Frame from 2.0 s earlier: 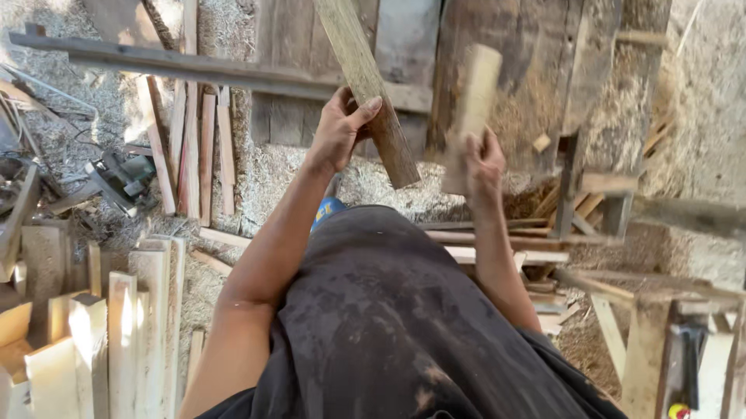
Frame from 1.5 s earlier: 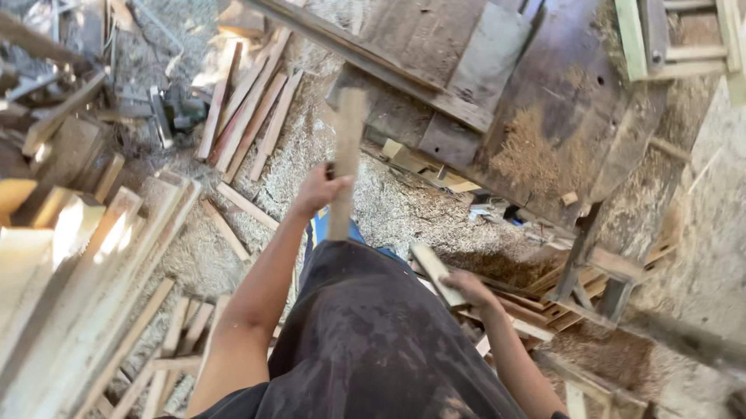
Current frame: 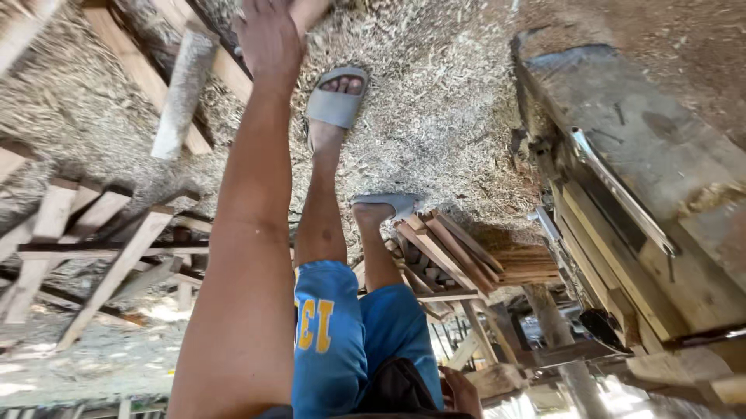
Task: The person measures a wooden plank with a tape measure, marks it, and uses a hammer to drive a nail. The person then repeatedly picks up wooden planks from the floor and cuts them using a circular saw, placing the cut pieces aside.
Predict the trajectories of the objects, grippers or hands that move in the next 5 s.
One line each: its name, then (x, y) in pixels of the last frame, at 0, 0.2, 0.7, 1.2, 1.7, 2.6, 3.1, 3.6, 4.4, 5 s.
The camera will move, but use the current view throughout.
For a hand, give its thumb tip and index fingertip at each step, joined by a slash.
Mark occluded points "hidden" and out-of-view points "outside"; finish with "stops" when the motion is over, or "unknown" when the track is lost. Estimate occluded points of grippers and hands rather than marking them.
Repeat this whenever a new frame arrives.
reddish wooden plank: outside (406, 18) (477, 347) outside outside outside outside outside outside (732, 382)
right hand: (444, 362)/(432, 361) (429, 322)/(423, 316) (449, 389)/(466, 343) (569, 418)/outside (687, 401)/outside outside outside outside outside (730, 397)/(711, 363)

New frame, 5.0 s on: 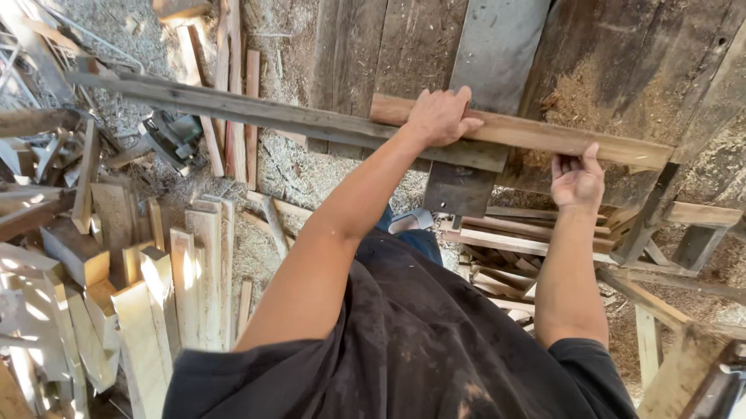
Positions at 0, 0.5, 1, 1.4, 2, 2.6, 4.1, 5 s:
reddish wooden plank: (519, 133) (486, 152) (486, 124) (503, 55) (452, 20) (472, 53) (286, 180) (279, 247)
short reddish wood offcut: hidden hidden hidden hidden outside (632, 31) (492, 302) hidden
sliding saw guide with long wooden fence: (291, 119) (291, 119) (316, 91) (331, 10) outside (307, 74) stops
left hand: (483, 122)/(462, 100) (447, 137)/(433, 115) (440, 95)/(436, 79) (460, 13)/outside outside (461, 55)/(451, 38) (278, 228)/(268, 213) (240, 272)/(233, 263)
right hand: (600, 137)/(581, 130) (503, 144)/(507, 140) (426, 101)/(461, 64) (448, 3)/outside outside (612, 76)/(652, 56) (490, 297)/(488, 287) (226, 126)/(235, 116)

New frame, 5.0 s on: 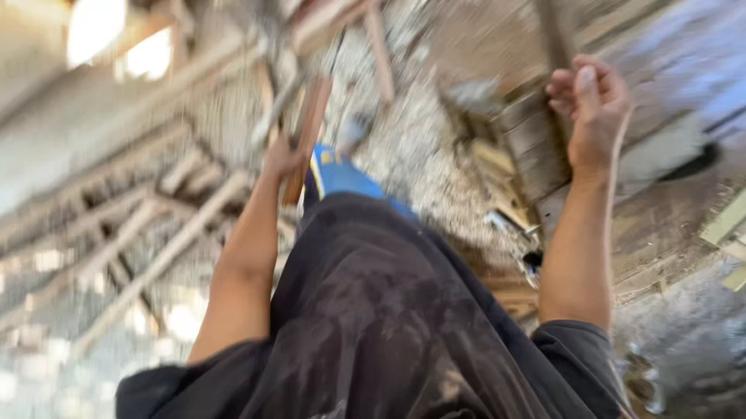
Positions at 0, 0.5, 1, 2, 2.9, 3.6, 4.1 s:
reddish wooden plank: (307, 137) (258, 95) stops
short orange-tan plank: (380, 52) (380, 52) (404, 97) (561, 270) (566, 158) (567, 150) (591, 138)
sliding saw guide with long wooden fence: (577, 80) (577, 80) (577, 80) (577, 80) (577, 80) (595, 65) (627, 60)
left hand: (317, 141)/(302, 123) (328, 106)/(324, 112) (413, 85)/(406, 85) (535, 265)/(557, 212) (585, 135)/(583, 124) (608, 117)/(603, 107) (637, 104)/(632, 95)
right hand: (587, 75)/(575, 68) (427, 297)/(428, 301) (411, 311)/(410, 317) (585, 313)/(591, 285) (615, 218)/(619, 218) (588, 151)/(632, 151) (630, 134)/(673, 135)

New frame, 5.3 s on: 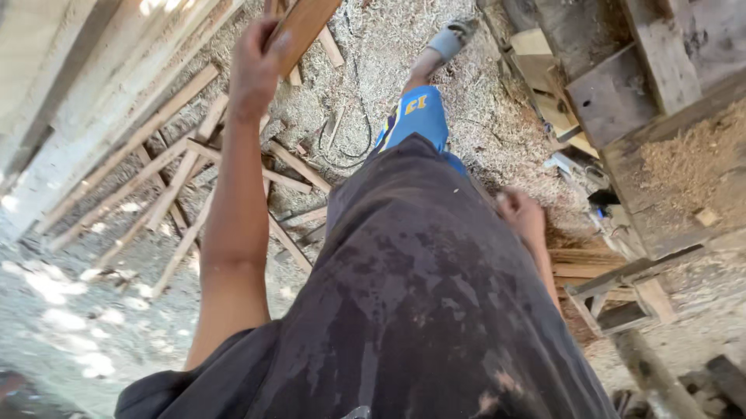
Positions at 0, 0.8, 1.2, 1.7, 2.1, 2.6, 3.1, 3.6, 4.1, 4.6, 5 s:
short orange-tan plank: (301, 29) (284, 36) stops
tan plank with red stain: outside outside outside outside (350, 129) (486, 58) outside outside outside outside outside
left hand: (293, 30)/(294, 22) (305, 13)/(292, 10) unknown
right hand: (502, 195)/(504, 187) (460, 185)/(454, 200) (439, 199)/(434, 211) (405, 71)/(397, 81) (412, 106)/(393, 97) (528, 100)/(504, 87) (650, 51)/(699, 44) outside outside outside (673, 22)/(726, 13)

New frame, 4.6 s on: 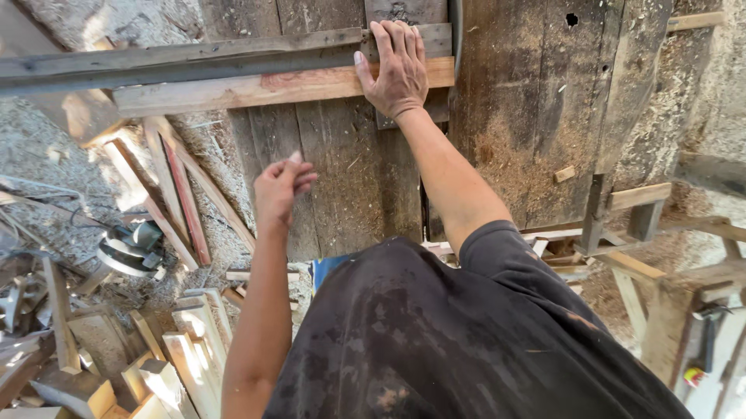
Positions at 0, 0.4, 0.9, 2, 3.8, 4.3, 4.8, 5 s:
tan plank with red stain: (283, 87) (308, 219) (474, 202) (423, 189) (345, 178) (296, 328) (291, 343) (266, 330)
sliding saw guide with long wooden fence: (221, 58) (240, 221) (257, 301) (255, 234) (217, 198) stops
left hand: (297, 157)/(301, 163) (337, 214)/(327, 207) (424, 228)/(409, 210) (393, 193)/(373, 180) (348, 203)/(334, 196) (301, 352)/(285, 350) (292, 373)/(287, 376) (259, 359)/(252, 364)
right hand: (356, 54)/(373, 17) (373, 199)/(386, 171) (575, 197)/(573, 150) (405, 215)/(393, 229) (528, 137)/(551, 127) unknown

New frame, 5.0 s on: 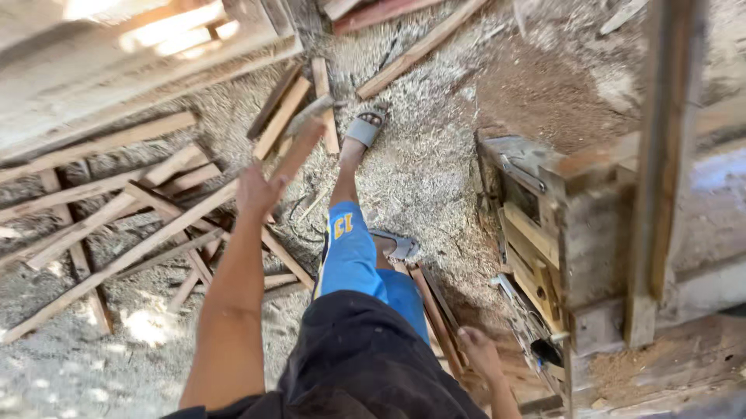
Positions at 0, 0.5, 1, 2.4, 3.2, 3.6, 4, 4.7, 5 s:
tan plank with red stain: (294, 157) (292, 98) stops
long rough-edged plank: (422, 49) (391, 58) (470, 96) outside outside outside outside outside (744, 406)
left hand: (287, 176)/(263, 162) (384, 88)/(372, 79) (419, 192)/(412, 194) (528, 320)/(545, 294) (489, 312)/(494, 291) (603, 332)/(606, 301) outside (668, 288)/(672, 265) (650, 278)/(652, 260)
right hand: (460, 331)/(462, 330) (411, 356)/(404, 365) (432, 237)/(423, 236) outside outside outside/(584, 414) outside (682, 404)/(662, 381) (657, 386)/(636, 362)

